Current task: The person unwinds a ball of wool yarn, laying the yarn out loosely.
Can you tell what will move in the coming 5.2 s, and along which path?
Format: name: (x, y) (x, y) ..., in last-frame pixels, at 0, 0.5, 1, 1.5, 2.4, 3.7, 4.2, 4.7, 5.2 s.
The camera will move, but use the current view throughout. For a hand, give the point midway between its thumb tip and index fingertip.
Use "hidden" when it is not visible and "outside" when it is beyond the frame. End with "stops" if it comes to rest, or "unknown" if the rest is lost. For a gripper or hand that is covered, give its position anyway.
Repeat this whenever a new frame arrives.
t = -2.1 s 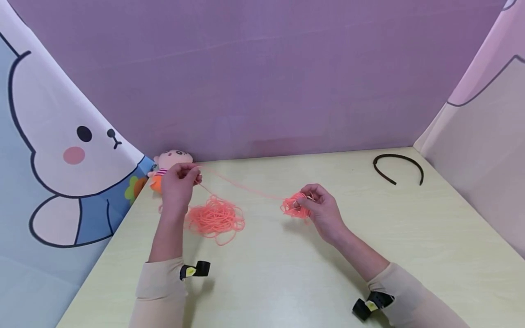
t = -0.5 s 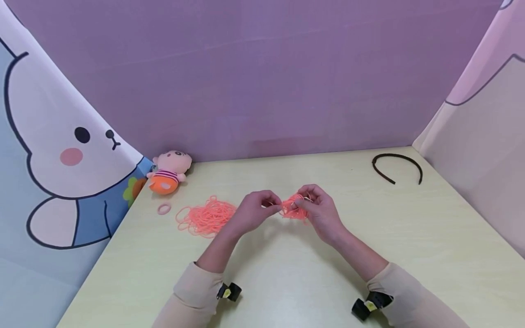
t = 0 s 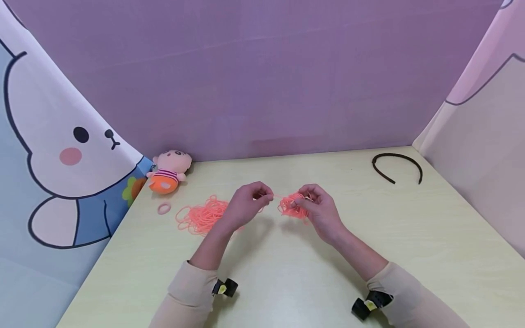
left hand: (271, 198) (261, 192) (242, 181) (215, 174) (189, 168) (294, 219) (298, 226) (276, 214) (254, 196)

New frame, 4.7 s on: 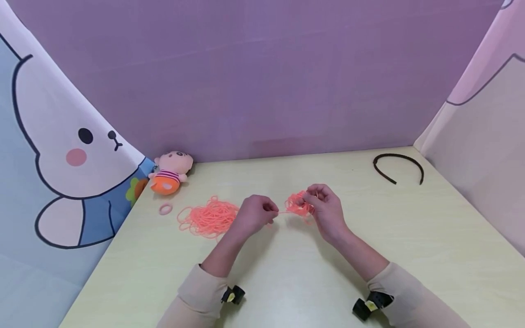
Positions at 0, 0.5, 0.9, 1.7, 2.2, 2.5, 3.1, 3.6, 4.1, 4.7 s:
left hand: (276, 214) (254, 196) (240, 184) (206, 174) (186, 174) (176, 176) (189, 176) (251, 187) (279, 205) (293, 218)

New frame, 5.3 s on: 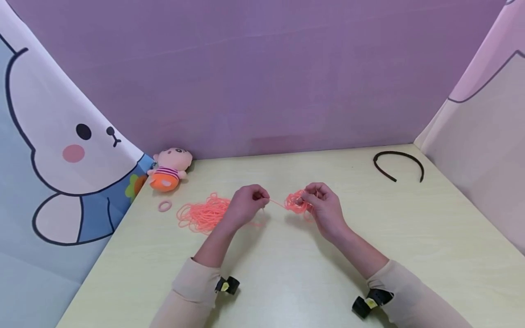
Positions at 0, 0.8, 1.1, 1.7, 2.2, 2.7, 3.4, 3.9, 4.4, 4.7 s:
left hand: (267, 201) (237, 181) (229, 177) (216, 175) (191, 171) (233, 183) (275, 204) (282, 213) (266, 199) (258, 193)

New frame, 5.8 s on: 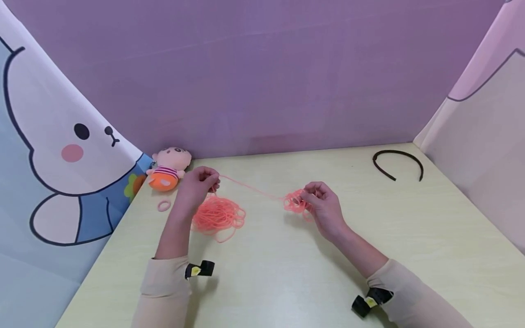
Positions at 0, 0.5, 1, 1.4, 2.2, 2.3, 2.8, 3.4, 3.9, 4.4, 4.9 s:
left hand: (215, 176) (184, 168) (194, 168) (248, 185) (286, 211) (286, 212) (286, 217) (258, 201) (241, 182) (218, 174) (192, 169)

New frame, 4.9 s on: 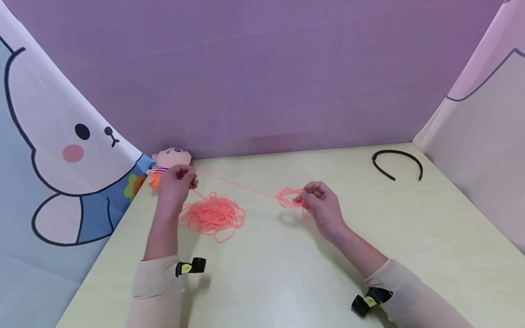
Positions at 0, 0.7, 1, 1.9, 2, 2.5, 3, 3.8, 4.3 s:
left hand: (191, 170) (202, 172) (242, 182) (285, 206) (286, 207) (277, 199) (255, 186) (211, 171) (196, 168)

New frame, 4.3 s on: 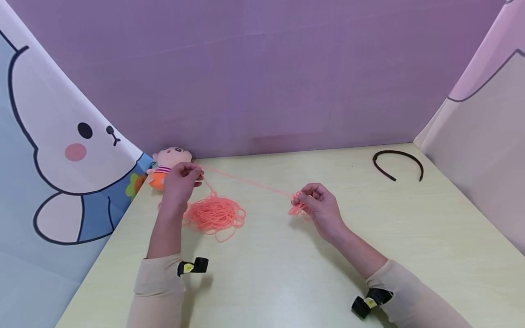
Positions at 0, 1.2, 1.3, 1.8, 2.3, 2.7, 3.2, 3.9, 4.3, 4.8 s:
left hand: (196, 167) (247, 185) (255, 191) (279, 207) (280, 216) (263, 201) (252, 189) (241, 183) (214, 176) (191, 177)

